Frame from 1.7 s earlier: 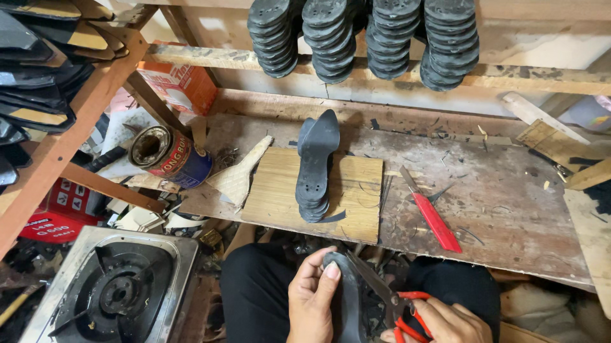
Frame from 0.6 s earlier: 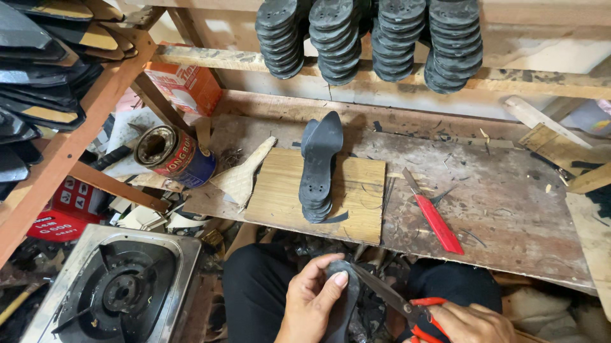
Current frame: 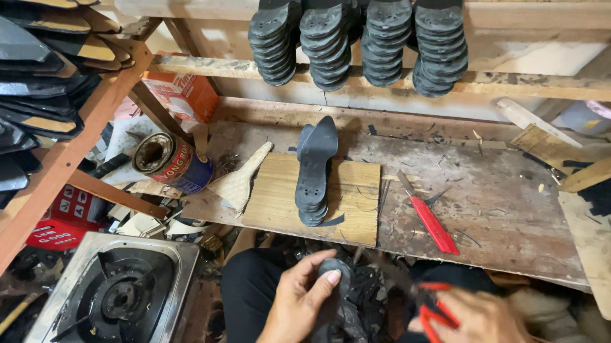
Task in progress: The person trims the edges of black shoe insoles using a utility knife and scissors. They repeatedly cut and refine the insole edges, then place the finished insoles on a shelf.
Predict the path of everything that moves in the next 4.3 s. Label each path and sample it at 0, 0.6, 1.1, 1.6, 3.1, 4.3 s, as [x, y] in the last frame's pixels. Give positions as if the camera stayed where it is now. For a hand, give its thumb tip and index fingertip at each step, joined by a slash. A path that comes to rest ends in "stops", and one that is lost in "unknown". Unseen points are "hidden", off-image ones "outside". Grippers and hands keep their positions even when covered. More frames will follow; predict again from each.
red-handled scissors: [418, 297] [464, 189] [457, 196] [453, 197] [454, 193] [461, 193]
black insole: [332, 291] [314, 136] [308, 171] [312, 166] hidden hidden
stack of black insoles: [315, 174] [315, 174] [315, 174] [315, 176] [307, 167] [563, 77]
left hand: [336, 276]/[336, 256] [302, 168]/[296, 157] [288, 189]/[288, 169] [315, 172]/[292, 160] [329, 192]/[308, 164] [326, 177]/[305, 161]
right hand: [419, 327]/[429, 296] [456, 205]/[470, 208] [451, 214]/[468, 211] [450, 214]/[466, 213] [451, 203]/[470, 200] [591, 90]/[580, 54]

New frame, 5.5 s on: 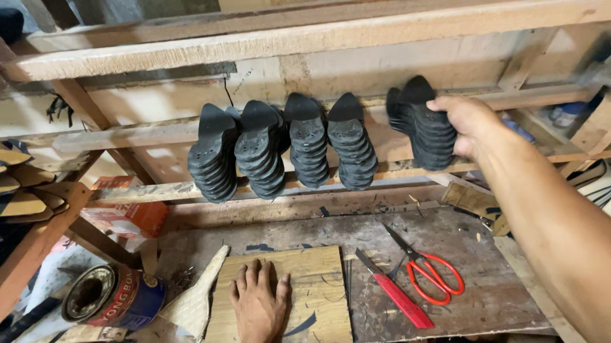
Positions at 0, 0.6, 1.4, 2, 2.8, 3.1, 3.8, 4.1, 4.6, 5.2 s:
stack of black insoles: [424, 124] [427, 126] [427, 140] [424, 137] [431, 135] stops
stack of black insoles: [351, 143] [351, 143] [351, 143] [351, 143] [376, 131] [385, 182] [326, 280] [322, 277] [326, 289] [326, 289]
black insole: hidden hidden hidden hidden hidden hidden hidden hidden [284, 305] outside
left hand: [284, 278]/[265, 261] [284, 276]/[266, 260] [287, 277]/[268, 261] [287, 276]/[269, 261] [288, 274]/[270, 259] [287, 275]/[270, 260] [281, 275]/[268, 260] [281, 272]/[263, 250] [296, 313]/[289, 288] [294, 338]/[299, 320]
right hand: [426, 101]/[421, 102] [428, 95]/[432, 97] [390, 93]/[403, 76] [425, 122]/[424, 105] [374, 106]/[376, 94] [417, 198]/[405, 150] [332, 305]/[335, 275] [334, 310]/[332, 282] [394, 270]/[392, 252] [429, 259]/[426, 243]

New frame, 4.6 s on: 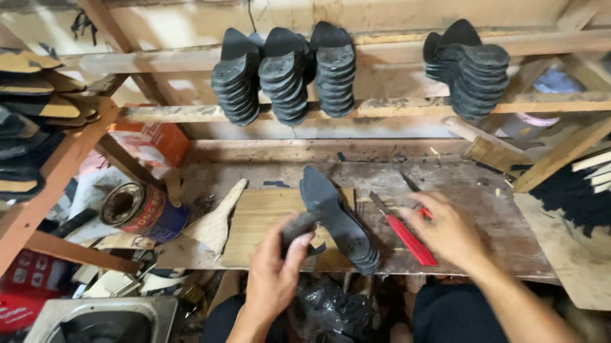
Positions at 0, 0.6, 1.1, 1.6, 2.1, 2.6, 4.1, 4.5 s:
red-handled scissors: [420, 202] [434, 200] [378, 296] [393, 303] [403, 289] [392, 310] [372, 325] [402, 317]
black insole: [298, 233] [309, 299] [320, 306] [317, 311] [298, 314] [291, 245] [279, 271] [250, 191]
left hand: [308, 241]/[303, 219] [305, 264]/[310, 251] [329, 289]/[327, 261] [322, 289]/[325, 264] [274, 262]/[282, 252] [263, 290]/[267, 276] [309, 308]/[299, 279] [243, 242]/[237, 217]
right hand: [406, 217]/[406, 202] [443, 212]/[441, 198] [391, 332]/[398, 287] [401, 341]/[399, 304] [399, 314]/[410, 304] [388, 337]/[400, 323] outside/[387, 326] outside/[410, 324]

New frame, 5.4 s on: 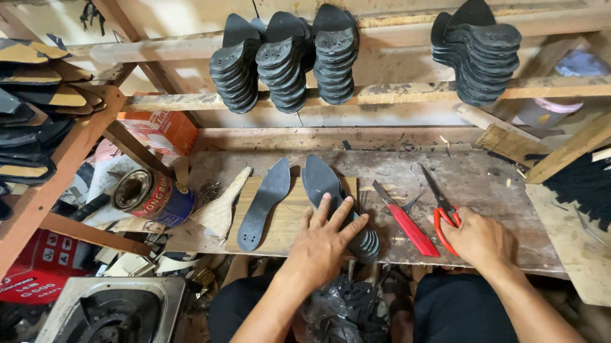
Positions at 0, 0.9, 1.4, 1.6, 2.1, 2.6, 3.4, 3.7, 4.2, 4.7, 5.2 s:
red-handled scissors: [443, 205] [394, 288] [394, 321] [395, 320] [377, 334] [466, 272] [449, 198] [439, 205] [437, 206] [433, 204] [381, 297]
black insole: [334, 200] [306, 309] [316, 312] [317, 308] [296, 305] [374, 326] [260, 207] [267, 193] [257, 201] stops
black insole: hidden hidden hidden hidden hidden hidden hidden hidden [333, 201] [314, 279] [323, 301]
left hand: [339, 254]/[365, 215] [324, 298]/[321, 293] [341, 323]/[344, 311] [339, 318]/[339, 313] [287, 257]/[302, 249] outside/[335, 318] [249, 229]/[244, 215] [256, 215]/[248, 200] [336, 238]/[366, 215] [312, 257]/[320, 243] [330, 302]/[335, 285]
right hand: [434, 220]/[459, 222] [400, 317]/[408, 277] [426, 337]/[417, 310] outside/[414, 315] [372, 338]/[378, 322] [444, 309]/[440, 294] [440, 217]/[458, 218] [434, 225]/[453, 224] [435, 223]/[451, 220] [428, 224]/[445, 219] [392, 334]/[394, 286]

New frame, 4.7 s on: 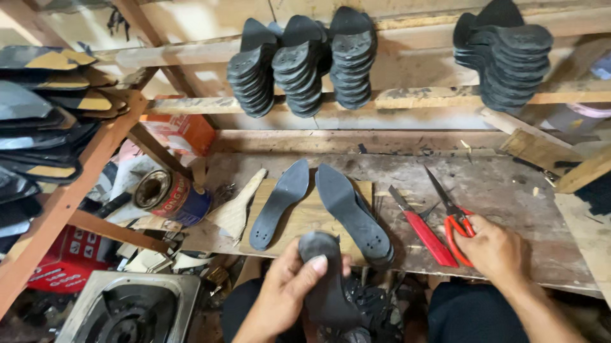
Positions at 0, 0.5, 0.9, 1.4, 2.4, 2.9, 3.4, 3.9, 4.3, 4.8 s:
red-handled scissors: [453, 211] [395, 305] [398, 313] [402, 315] [413, 309] [421, 290] [416, 284] [416, 303] [423, 327] [447, 272]
black insole: [327, 284] [335, 307] [342, 309] [343, 310] [328, 295] [298, 212] [301, 214] [301, 214] [301, 214] [294, 211]
left hand: [325, 262]/[333, 248] [342, 308]/[348, 291] [352, 315]/[360, 299] [357, 317]/[362, 299] [335, 295]/[339, 278] [301, 245]/[322, 230] outside/[381, 332] [372, 341]/[355, 326] [378, 342]/[371, 314] [314, 261]/[329, 240]
right hand: [447, 232]/[465, 227] outside/[409, 294] outside/[417, 304] [419, 342]/[424, 308] [402, 336]/[419, 326] [426, 326]/[411, 314] [423, 313]/[390, 306] [385, 317]/[381, 297] [378, 312]/[365, 297] [431, 294]/[448, 283]

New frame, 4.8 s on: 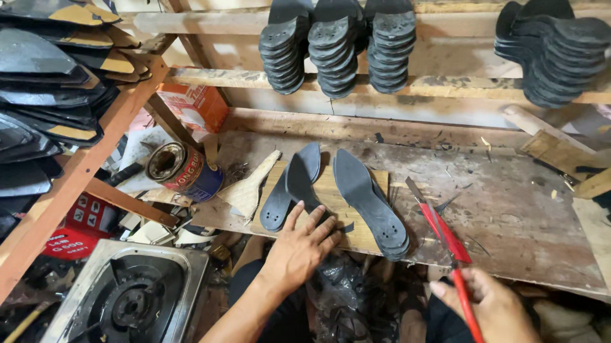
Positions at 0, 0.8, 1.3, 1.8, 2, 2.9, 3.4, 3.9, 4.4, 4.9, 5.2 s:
red-handled scissors: [454, 267] [480, 225] [486, 227] stops
red utility knife: [438, 224] [438, 224] [444, 215] [392, 314] [394, 316] [433, 250] [475, 260] [475, 256] [458, 251] [403, 242] [422, 291]
black insole: [307, 195] [287, 262] [322, 251] [347, 251] [348, 254] [388, 279] [405, 288] [349, 250] [292, 178] [288, 183] [288, 183]
black insole: hidden hidden hidden hidden hidden hidden hidden hidden hidden [364, 194] [341, 270]
left hand: [324, 246]/[340, 227] [304, 286]/[293, 251] [316, 263]/[325, 240] [340, 265]/[353, 246] [343, 264]/[353, 247] [378, 314]/[398, 291] [372, 316]/[385, 298] [324, 276]/[336, 260] [290, 206]/[282, 191] [338, 256]/[331, 235] [365, 291]/[369, 257]
right hand: [435, 287]/[453, 278] [463, 228]/[481, 211] [439, 229]/[438, 201] [384, 320]/[377, 298] [382, 324]/[374, 303] [426, 257]/[427, 233] [443, 261]/[442, 229] [451, 248]/[449, 228] [435, 243]/[440, 230] [388, 245]/[400, 215] [396, 293]/[399, 256]

